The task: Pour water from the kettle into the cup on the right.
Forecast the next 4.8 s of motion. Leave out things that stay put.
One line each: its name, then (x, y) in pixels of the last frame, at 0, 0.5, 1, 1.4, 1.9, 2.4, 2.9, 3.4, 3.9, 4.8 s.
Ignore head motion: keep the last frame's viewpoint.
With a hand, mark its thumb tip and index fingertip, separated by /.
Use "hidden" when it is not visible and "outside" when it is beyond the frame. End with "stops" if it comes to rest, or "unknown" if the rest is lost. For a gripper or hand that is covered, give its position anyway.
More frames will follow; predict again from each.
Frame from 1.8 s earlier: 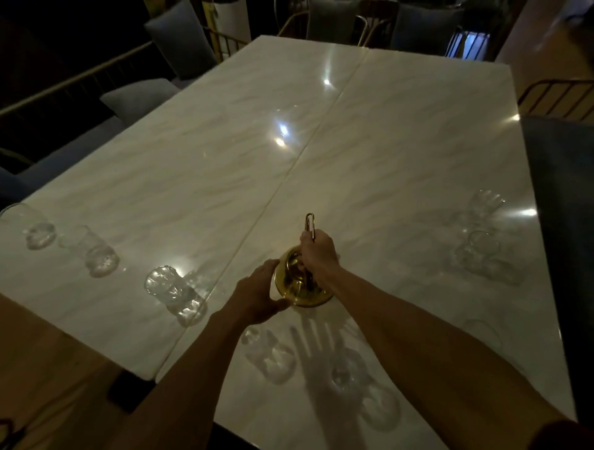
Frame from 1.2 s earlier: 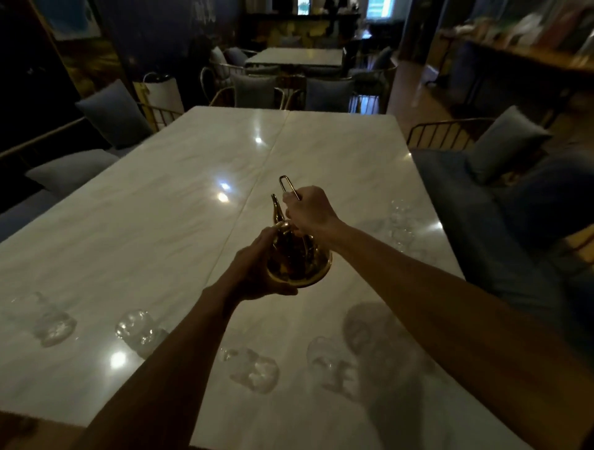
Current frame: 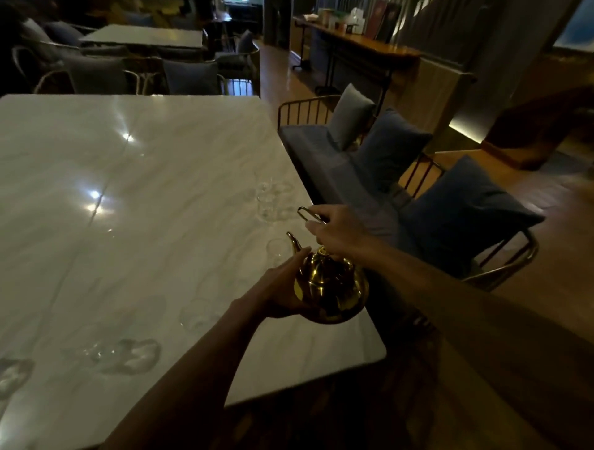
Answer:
golden kettle: (329, 286) (334, 268) (335, 263) (336, 261) stops
left hand: (325, 307)/(313, 246) (334, 286)/(308, 246) (337, 285)/(310, 245) (336, 282)/(311, 244) (336, 278)/(311, 241) (334, 277)/(312, 241) (336, 277)/(314, 242) stops
right hand: (306, 219)/(307, 203) (305, 217)/(299, 206) (305, 215)/(297, 209) (304, 215)/(297, 214) (303, 214)/(296, 211) (301, 213)/(294, 209) (303, 214)/(296, 211) (305, 214)/(302, 219) (307, 215)/(302, 217) (312, 209)/(305, 199)

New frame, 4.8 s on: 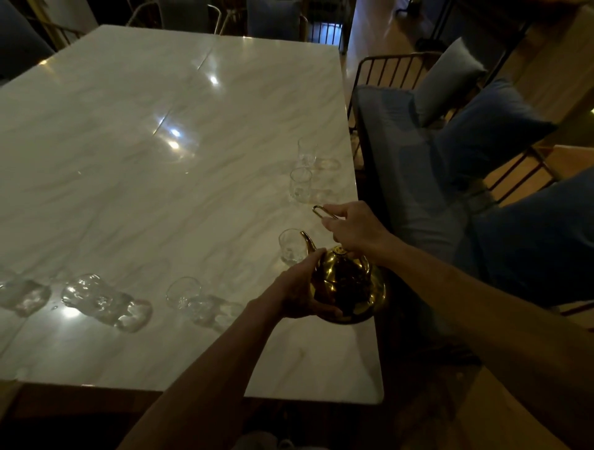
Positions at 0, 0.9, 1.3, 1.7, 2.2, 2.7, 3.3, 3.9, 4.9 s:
golden kettle: (347, 285) (377, 206) (371, 184) (362, 176) (363, 171) (366, 171) (367, 171) stops
left hand: (337, 310)/(327, 248) (378, 241)/(354, 174) (371, 216)/(335, 160) (366, 203)/(344, 158) (367, 197)/(340, 156) (370, 196)/(347, 158) (371, 195)/(346, 157) stops
right hand: (324, 215)/(323, 198) (348, 146)/(347, 132) (338, 136)/(335, 128) (326, 134)/(322, 128) (328, 130)/(325, 131) (332, 132)/(329, 136) (331, 130)/(329, 134) (333, 128)/(330, 133) (337, 127)/(334, 132)

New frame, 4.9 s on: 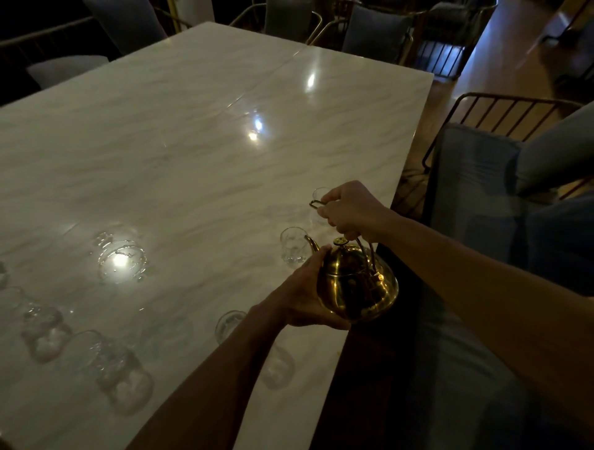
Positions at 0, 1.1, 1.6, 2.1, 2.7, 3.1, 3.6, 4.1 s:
golden kettle: (356, 282) (377, 249) (373, 230) (369, 224) stops
left hand: (349, 321)/(341, 246) (359, 282)/(364, 218) (354, 258)/(360, 202) (351, 252)/(357, 201) (350, 250)/(356, 201) stops
right hand: (326, 211)/(324, 214) (363, 178)/(355, 174) (357, 166)/(350, 169) (350, 163)/(345, 165) stops

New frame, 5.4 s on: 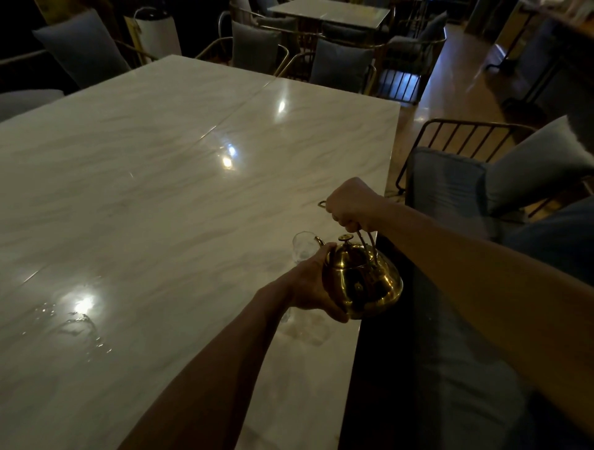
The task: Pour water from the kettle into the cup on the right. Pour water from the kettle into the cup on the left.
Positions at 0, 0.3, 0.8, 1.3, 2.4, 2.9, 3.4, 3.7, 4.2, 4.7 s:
golden kettle: (361, 280) (364, 280) (363, 283) (364, 313) outside outside outside outside outside outside
left hand: (342, 314)/(343, 248) (342, 313)/(344, 248) (340, 315)/(345, 248) (343, 356)/(346, 266) outside outside outside outside outside outside
right hand: (334, 208)/(328, 211) (337, 209)/(330, 213) (341, 205)/(334, 211) (358, 237)/(357, 214) outside outside outside outside outside outside

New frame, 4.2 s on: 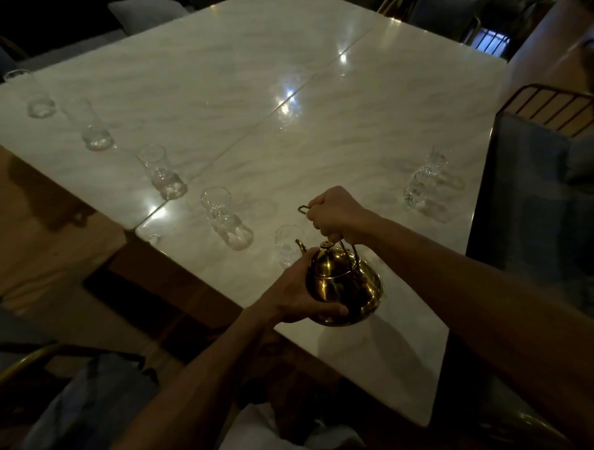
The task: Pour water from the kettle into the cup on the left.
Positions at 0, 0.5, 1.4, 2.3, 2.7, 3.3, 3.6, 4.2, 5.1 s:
golden kettle: (343, 285) (345, 282) (347, 282) (353, 286) (356, 287) (353, 286) (314, 263) (238, 232) (221, 231)
left hand: (338, 309)/(328, 251) (342, 304)/(326, 246) (344, 304)/(325, 244) (346, 308)/(333, 250) (351, 310)/(338, 251) (359, 313)/(337, 243) (317, 292)/(298, 220) (227, 255)/(232, 195) (213, 248)/(226, 201)
right hand: (316, 215)/(313, 215) (312, 213)/(304, 214) (313, 210)/(309, 213) (316, 212)/(313, 214) (322, 212)/(316, 217) (333, 212)/(326, 189) (295, 189)/(291, 163) (228, 159)/(229, 156) (215, 161)/(204, 161)

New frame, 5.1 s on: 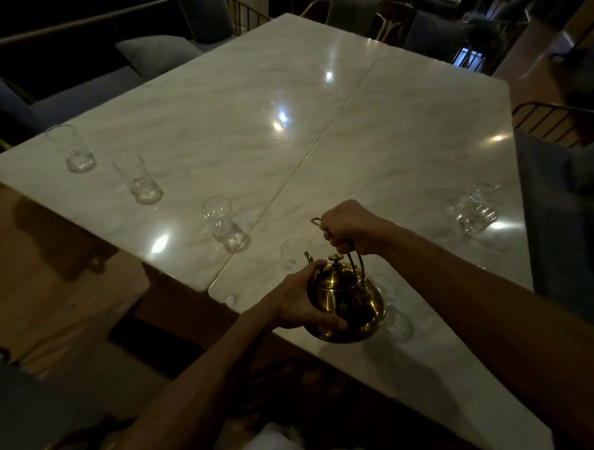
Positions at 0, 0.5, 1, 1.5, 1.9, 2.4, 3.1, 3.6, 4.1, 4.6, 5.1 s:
golden kettle: (344, 302) (342, 298) (342, 302) (342, 303) (343, 304) (345, 304) (346, 303) (354, 299) (326, 267) (254, 235) (240, 223)
left hand: (340, 322)/(332, 264) (336, 317)/(328, 260) (335, 321)/(327, 264) (335, 322)/(326, 263) (336, 324)/(330, 266) (337, 322)/(331, 264) (340, 324)/(332, 265) (349, 325)/(339, 262) (328, 295)/(302, 228) (250, 256)/(240, 205) (234, 237)/(225, 195)
right hand: (328, 227)/(320, 229) (324, 225)/(316, 226) (323, 229)/(319, 233) (322, 229)/(316, 234) (326, 230)/(320, 236) (325, 229)/(321, 235) (333, 232)/(321, 228) (341, 228)/(331, 218) (303, 196)/(292, 189) (228, 166)/(227, 169) (207, 159)/(213, 168)

